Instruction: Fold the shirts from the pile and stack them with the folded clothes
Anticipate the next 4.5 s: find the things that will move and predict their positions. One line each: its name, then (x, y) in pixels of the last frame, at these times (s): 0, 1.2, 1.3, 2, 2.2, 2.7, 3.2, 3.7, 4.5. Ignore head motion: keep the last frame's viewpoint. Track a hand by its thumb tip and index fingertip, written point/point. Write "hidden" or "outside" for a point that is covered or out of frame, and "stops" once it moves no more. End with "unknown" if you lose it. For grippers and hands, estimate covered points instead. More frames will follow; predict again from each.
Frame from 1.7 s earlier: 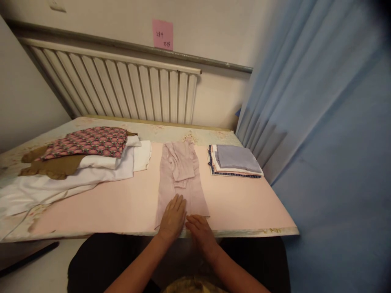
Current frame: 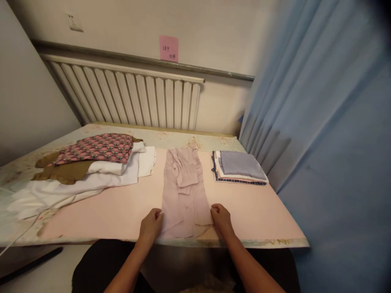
pale pink shirt: (185, 191) (185, 190) (185, 191) (185, 195) (185, 207) (183, 192) stops
left hand: (161, 213)/(161, 212) (160, 221)/(171, 212) (159, 222)/(172, 212) (167, 232)/(176, 226) (168, 252)/(177, 243) (167, 205)/(170, 210) (164, 189)/(162, 187) (184, 202)/(186, 192) (177, 203)/(175, 192)
right hand: (214, 208)/(211, 208) (212, 218)/(204, 212) (213, 219)/(204, 211) (209, 229)/(202, 222) (215, 243)/(206, 235) (209, 198)/(204, 202) (201, 184)/(200, 184) (189, 202)/(185, 193) (192, 204)/(194, 192)

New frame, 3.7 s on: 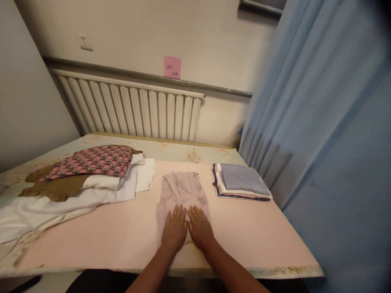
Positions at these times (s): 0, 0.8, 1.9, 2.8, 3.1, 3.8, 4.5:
left hand: (184, 221)/(187, 209) (177, 223)/(175, 209) (174, 227)/(173, 213) unknown
right hand: (190, 221)/(186, 210) (193, 223)/(195, 209) (198, 228)/(200, 214) stops

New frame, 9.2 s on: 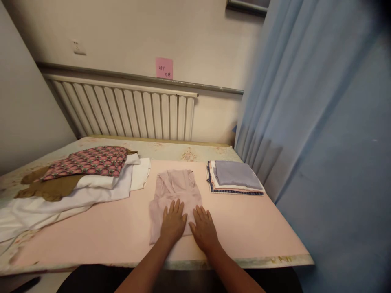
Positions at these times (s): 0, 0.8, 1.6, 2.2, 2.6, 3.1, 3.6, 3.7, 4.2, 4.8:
left hand: (185, 214)/(183, 203) (183, 214)/(183, 203) (183, 214)/(183, 203) (183, 214)/(183, 203) (183, 214)/(183, 203) (183, 214)/(183, 203) (183, 214)/(183, 203) (183, 214)/(183, 204) (182, 217)/(183, 206) (165, 223)/(164, 212)

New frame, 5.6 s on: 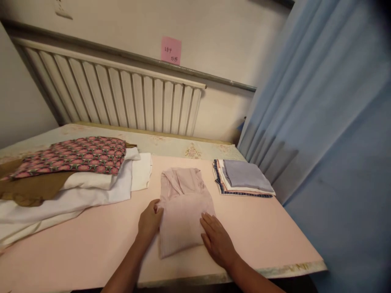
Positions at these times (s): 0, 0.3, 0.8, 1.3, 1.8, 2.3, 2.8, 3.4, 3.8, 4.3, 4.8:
left hand: (160, 207)/(158, 200) (161, 205)/(161, 200) (162, 206)/(163, 199) (164, 204)/(167, 196) (163, 207)/(167, 197) (164, 207)/(168, 198) (173, 207)/(176, 199) (184, 227)/(187, 211) (183, 223)/(184, 208) stops
right hand: (206, 233)/(199, 219) (206, 233)/(199, 219) (200, 239)/(193, 222) (190, 254)/(184, 233) (191, 232)/(186, 216) (196, 218)/(195, 205) stops

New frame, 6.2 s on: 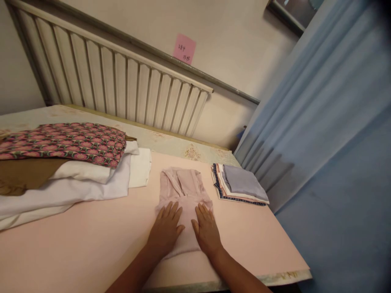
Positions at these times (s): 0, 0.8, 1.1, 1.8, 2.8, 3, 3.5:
pale pink shirt: (184, 210) (184, 210) (184, 210) (184, 210) (186, 209) (188, 213) (201, 254)
left hand: (181, 224)/(183, 209) (183, 223)/(186, 211) (190, 228)/(192, 214) (185, 232)/(186, 216) (157, 249)/(174, 233) (158, 256)/(176, 238) outside/(178, 282)
right hand: (195, 220)/(195, 207) (194, 220)/(195, 208) (194, 220)/(195, 208) (204, 219)/(204, 207) (218, 240)/(207, 229) (223, 244)/(210, 236) (249, 282)/(240, 270)

